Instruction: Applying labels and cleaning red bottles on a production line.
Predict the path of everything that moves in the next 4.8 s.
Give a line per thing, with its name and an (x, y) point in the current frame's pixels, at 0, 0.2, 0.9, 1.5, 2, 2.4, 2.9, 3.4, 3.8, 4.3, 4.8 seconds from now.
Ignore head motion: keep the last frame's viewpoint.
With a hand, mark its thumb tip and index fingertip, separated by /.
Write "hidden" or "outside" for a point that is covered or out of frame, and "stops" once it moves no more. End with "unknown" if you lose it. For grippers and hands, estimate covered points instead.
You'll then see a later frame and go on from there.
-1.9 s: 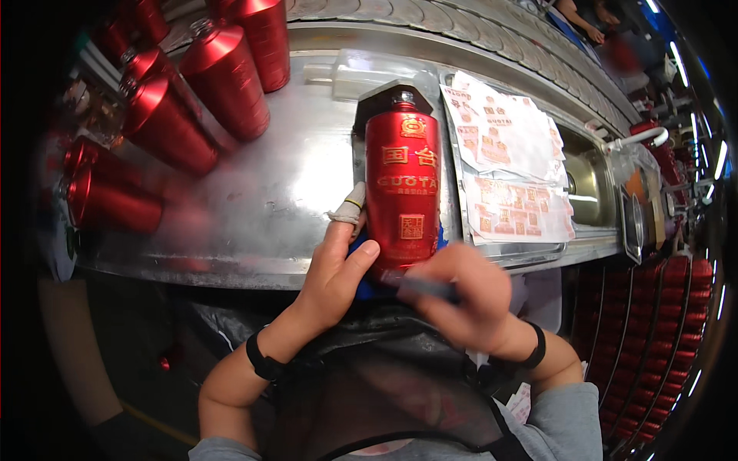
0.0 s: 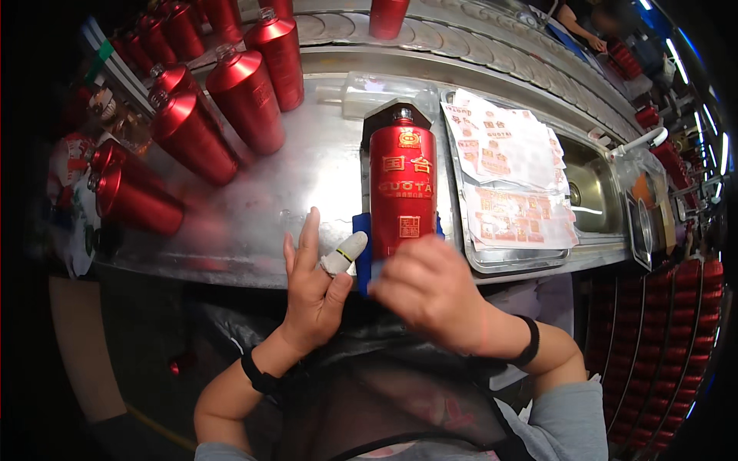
red bottle with gold lettering: (402, 184) (402, 184) (415, 190) (416, 188) (418, 186) (415, 187) (412, 186) (409, 187) (409, 186) (411, 185) (417, 180)
dark blue scraper card: (378, 272) (418, 272) (434, 305) (433, 275) (442, 271) (440, 269) (441, 290) (442, 291) (441, 297) (441, 302) (444, 303)
left hand: (352, 274)/(360, 240) (377, 267)/(384, 231) (396, 251)/(400, 223) (399, 236)/(365, 172) (400, 234)/(365, 172) (401, 233)/(364, 170) (404, 234)/(365, 172) (404, 233)/(365, 173) (403, 235)/(364, 174) (402, 235)/(364, 175) (390, 237)/(365, 176)
right hand: (395, 285)/(384, 274) (431, 296)/(427, 280) (421, 306)/(433, 292) (411, 235)/(427, 222) (412, 228)/(434, 220) (410, 226)/(434, 220) (431, 245)/(419, 223) (429, 242)/(416, 222) (428, 249)/(415, 226) (428, 255)/(416, 227) (423, 255)/(410, 232)

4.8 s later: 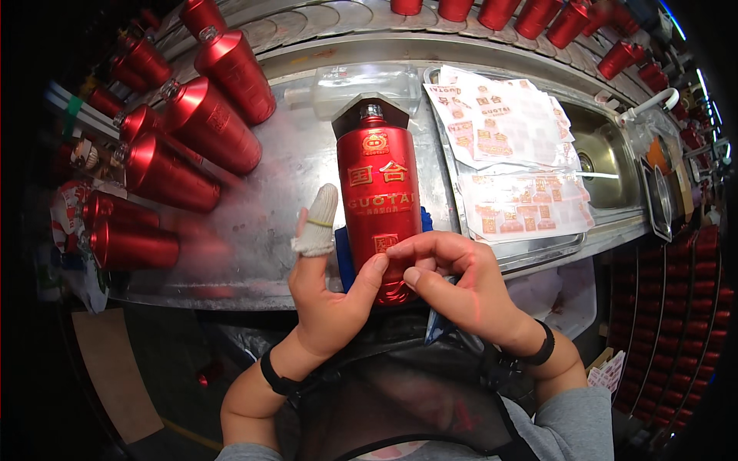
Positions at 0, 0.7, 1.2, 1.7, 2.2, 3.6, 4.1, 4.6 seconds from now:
dark blue scraper card: (437, 325) (418, 298) (431, 306) (413, 302) (446, 293) (456, 253) (455, 251) (388, 272)
left hand: (373, 255)/(333, 194) (375, 248)/(378, 225) (378, 249)/(377, 223) (375, 248)/(345, 182) (375, 242)/(341, 176) (397, 306)/(405, 271) (387, 305)/(391, 271) (363, 310)/(361, 266)
right hand: (410, 274)/(394, 248) (398, 250)/(402, 240) (408, 262)/(406, 246) (398, 257)/(406, 253) (432, 236)/(432, 244) (449, 246)/(460, 225) (446, 248)/(460, 223) (407, 311)/(393, 300)

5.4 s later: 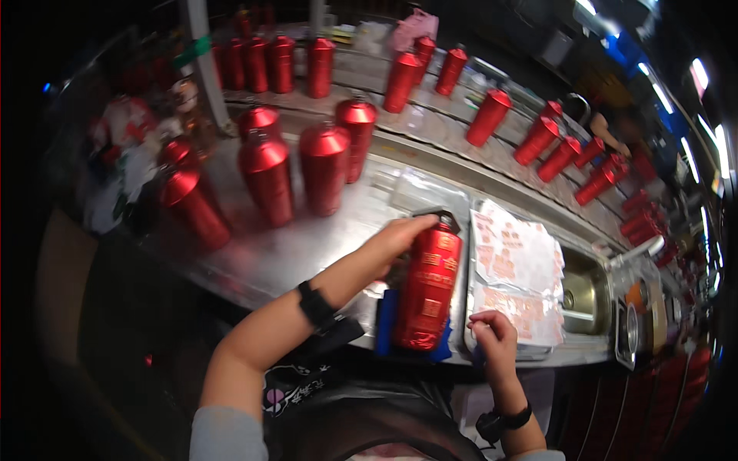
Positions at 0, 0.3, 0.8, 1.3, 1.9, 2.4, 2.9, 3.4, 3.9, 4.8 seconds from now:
red bottle with gold lettering: (430, 286) (444, 290) (147, 364) (162, 382) (169, 379) (166, 384) stops
red bottle: (196, 210) (196, 210) (196, 210) (196, 210) (196, 210) (196, 210) (246, 261) (466, 317) (450, 316) (436, 301)
dark blue scraper card: (477, 353) hidden hidden hidden hidden (458, 303) hidden hidden hidden (531, 241)
left hand: (434, 220)/(434, 233) (456, 224)/(460, 241) (127, 353)/(124, 339) (155, 377)/(156, 382) (163, 376)/(163, 379) (201, 246)/(148, 218) (249, 248)/(202, 220) (460, 292)/(447, 265) (483, 301)/(453, 254) (452, 309)/(422, 253)
right hand: (465, 333)/(473, 314) (425, 349)/(461, 305) (360, 326)/(351, 271) (449, 190)/(454, 161) (506, 234)/(503, 220) (459, 255)/(459, 264) (457, 313)/(465, 293) (455, 388)/(497, 311) (445, 379)/(477, 314) (521, 222)/(525, 214)

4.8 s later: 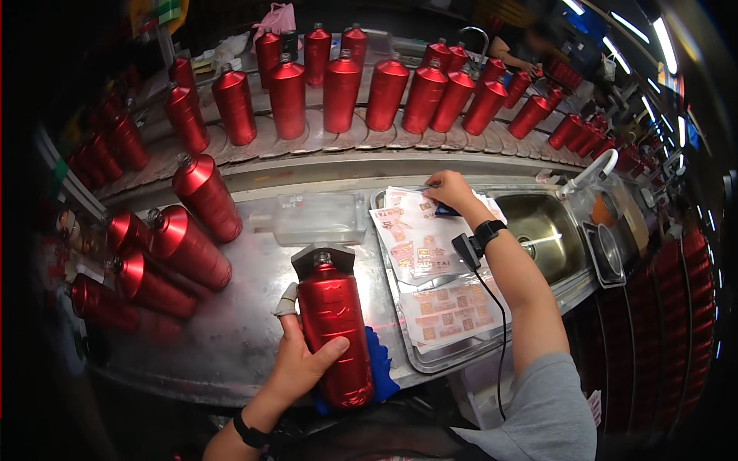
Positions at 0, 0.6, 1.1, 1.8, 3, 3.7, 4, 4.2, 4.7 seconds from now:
red bottle: (334, 332) (337, 329) (325, 331) (324, 329) (325, 330) (327, 330) (323, 329) stops
dark blue scraper card: (446, 210) (455, 311) (357, 318) hidden hidden hidden hidden hidden hidden
gold lettering decal: hidden (399, 281) (310, 315) (312, 307) stops
left hand: (345, 339)/(299, 288) (328, 348)/(290, 286) (297, 321)/(282, 280) (298, 319)/(280, 279) (300, 323)/(280, 282) (304, 326)/(282, 284) (292, 313)/(279, 276) (289, 287)/(284, 264) (294, 281)/(289, 262)
right hand: (426, 195)/(429, 185) (425, 273)/(430, 268) (316, 283)/(321, 274) (329, 294)/(340, 274) (306, 284)/(326, 265) (309, 285)/(328, 265) (325, 273)/(324, 261) (331, 273)/(327, 262) (312, 278)/(324, 268)

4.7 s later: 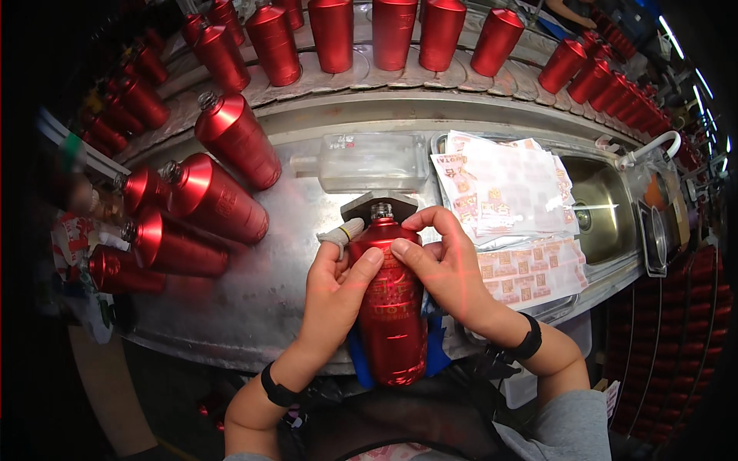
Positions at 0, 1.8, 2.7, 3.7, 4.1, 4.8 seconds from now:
left hand: (375, 251)/(361, 222) (367, 268)/(347, 231) (379, 284)/(348, 235) (388, 277)/(350, 231) (398, 274)/(354, 224) (368, 275)/(352, 237)
right hand: (396, 246)/(406, 230) (419, 258)/(415, 232) (406, 282)/(418, 232) (401, 282)/(417, 234) (410, 270)/(418, 234) (405, 271)/(418, 233)

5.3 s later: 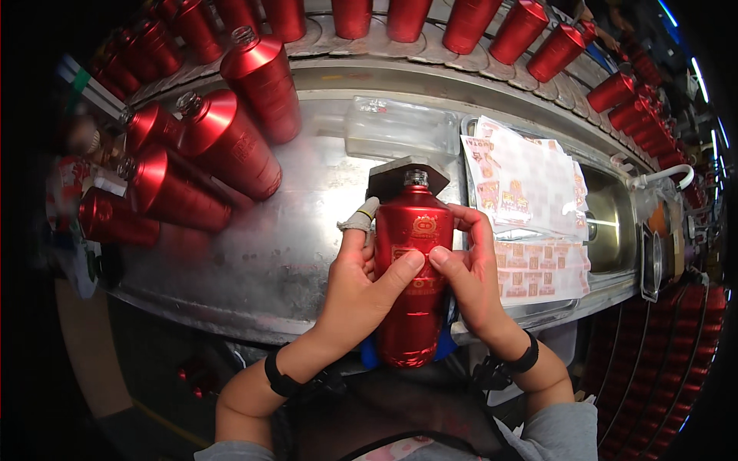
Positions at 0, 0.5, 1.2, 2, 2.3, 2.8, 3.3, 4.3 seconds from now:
gold lettering decal: (419, 256) (419, 256) (420, 254) (417, 256) (416, 256) (408, 252) (400, 255) (414, 255)
left hand: (414, 252)/(380, 204) (400, 241)/(381, 203) (418, 251)/(395, 213) (412, 287)/(381, 227) (401, 278)/(380, 227) (390, 275)/(374, 226) (388, 279)/(369, 229) (412, 246)/(380, 193)
right hand: (433, 251)/(451, 207) (436, 248)/(452, 206) (430, 253)/(449, 206) (434, 279)/(447, 229) (433, 278)/(446, 230) (435, 275)/(442, 232) (437, 270)/(434, 233) (433, 251)/(447, 217)

